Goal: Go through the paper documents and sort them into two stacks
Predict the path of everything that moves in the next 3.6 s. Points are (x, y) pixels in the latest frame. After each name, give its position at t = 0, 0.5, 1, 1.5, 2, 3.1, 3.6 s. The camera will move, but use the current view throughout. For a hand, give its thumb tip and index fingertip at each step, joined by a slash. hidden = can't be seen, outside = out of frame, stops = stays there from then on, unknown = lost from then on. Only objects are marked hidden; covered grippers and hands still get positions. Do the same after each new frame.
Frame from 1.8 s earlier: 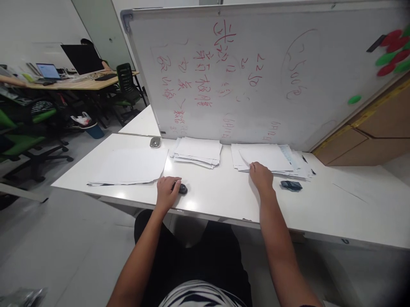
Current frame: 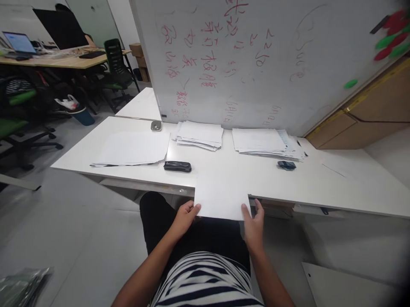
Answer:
white paper document: (222, 194) (246, 168) (224, 174) (225, 180) (215, 195) (209, 192) (211, 189)
left hand: (201, 205)/(199, 212) (203, 182)/(204, 178) (202, 173)/(202, 171) (198, 177)/(198, 174) (187, 166)/(184, 163) stops
right hand: (244, 205)/(252, 199) (251, 182)/(250, 178) (240, 182)/(238, 178) (239, 191)/(237, 193) (236, 201)/(232, 196) (229, 197)/(227, 191) (230, 197)/(228, 191)

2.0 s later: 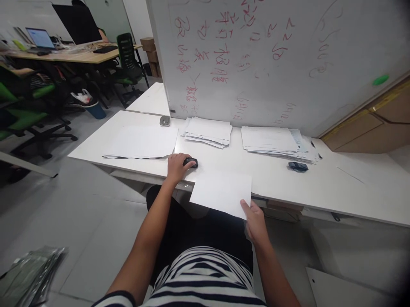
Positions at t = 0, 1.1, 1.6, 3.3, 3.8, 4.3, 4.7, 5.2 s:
right hand: (242, 200)/(239, 194) (236, 195)/(233, 189) stops

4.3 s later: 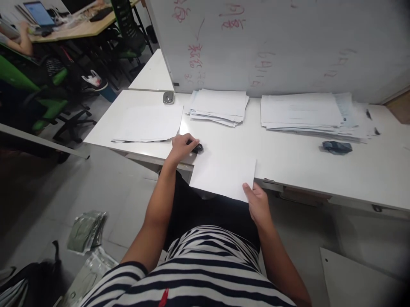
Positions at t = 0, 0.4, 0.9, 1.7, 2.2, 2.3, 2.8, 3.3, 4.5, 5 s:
white paper document: (224, 175) (224, 174) (224, 173) (221, 177) (226, 178) (237, 178) (249, 177) (247, 170) (216, 105) (216, 105)
white printed paper document: (300, 109) (300, 109) (300, 109) (300, 109) (300, 109) (300, 109) (300, 109) (300, 109) (300, 106) (309, 108)
right hand: (245, 185)/(242, 178) (244, 185)/(242, 178) (244, 183)/(242, 176) (240, 183)/(239, 177) (249, 188)/(246, 182) (258, 189)/(255, 184) (270, 191)/(269, 182) (266, 181)/(263, 175) (270, 121)/(277, 113) (288, 117)/(285, 111)

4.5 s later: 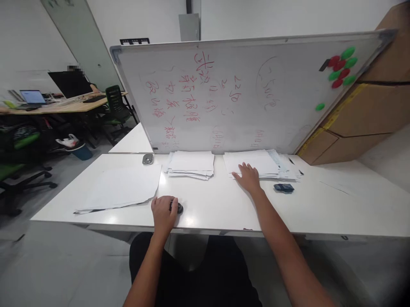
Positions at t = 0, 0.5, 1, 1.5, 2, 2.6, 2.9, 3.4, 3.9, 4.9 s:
black stapler: (174, 207) (176, 207) (170, 209) (164, 212) (164, 212) (164, 212) (168, 211) (169, 209) (169, 209) (172, 211)
white printed paper document: (251, 162) (257, 163) (221, 213) (213, 230) (229, 223) (218, 218) (224, 222) (211, 237) (205, 238) (205, 236)
left hand: (176, 199)/(176, 202) (176, 199)/(176, 201) (175, 204)/(169, 195) (198, 231)/(204, 238) (197, 235)/(202, 229) (191, 221)/(190, 219) (172, 207)/(171, 202) (170, 200)/(170, 204) (171, 201)/(170, 205) (172, 204)/(172, 207)
right hand: (235, 173)/(239, 166) (246, 169)/(243, 164) (212, 225)/(208, 216) (240, 242)/(238, 234) (251, 232)/(257, 217) (237, 229)/(242, 238) (241, 240)/(240, 233) (236, 248)/(234, 236) (230, 248)/(228, 239) (228, 245)/(226, 238)

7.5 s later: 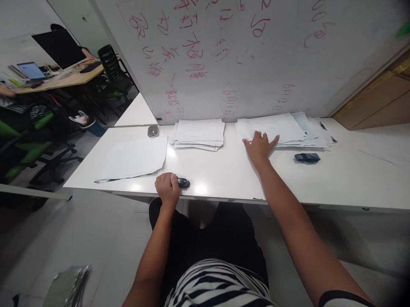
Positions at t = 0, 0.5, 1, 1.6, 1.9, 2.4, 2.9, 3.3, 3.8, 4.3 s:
black stapler: (180, 182) (180, 183) (166, 188) (166, 188) (166, 188) (166, 188) (172, 186) (176, 180) stops
white printed paper document: (269, 129) (267, 128) (201, 194) (221, 206) (230, 198) (231, 190) (222, 202) (219, 203) (216, 203) (215, 205)
left hand: (173, 176)/(177, 179) (173, 176)/(177, 178) (188, 220)/(194, 198) (198, 228)/(207, 223) (202, 206)/(207, 201) (202, 197)/(205, 190) (179, 185)/(176, 173) (179, 175)/(175, 177) stops
right hand: (247, 139)/(254, 133) (253, 135)/(251, 132) (223, 224)/(214, 217) (235, 217)/(264, 199) (243, 204)/(256, 187) (242, 200)/(246, 191) (244, 213)/(242, 207) (240, 214)/(238, 205) (238, 213)/(236, 205) (239, 217)/(237, 204)

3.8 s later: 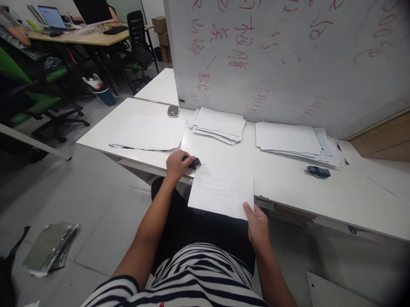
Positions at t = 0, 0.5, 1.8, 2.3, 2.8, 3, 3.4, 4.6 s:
white printed paper document: (222, 191) (223, 192) (223, 193) (224, 192) (224, 191) (236, 189) (251, 185) (221, 121)
right hand: (245, 203)/(242, 197) (248, 206)/(245, 195) (248, 204)/(246, 194) (247, 204)/(245, 194) (252, 205)/(246, 197) (267, 204)/(262, 199) (274, 202)/(271, 198) (261, 145)/(274, 138)

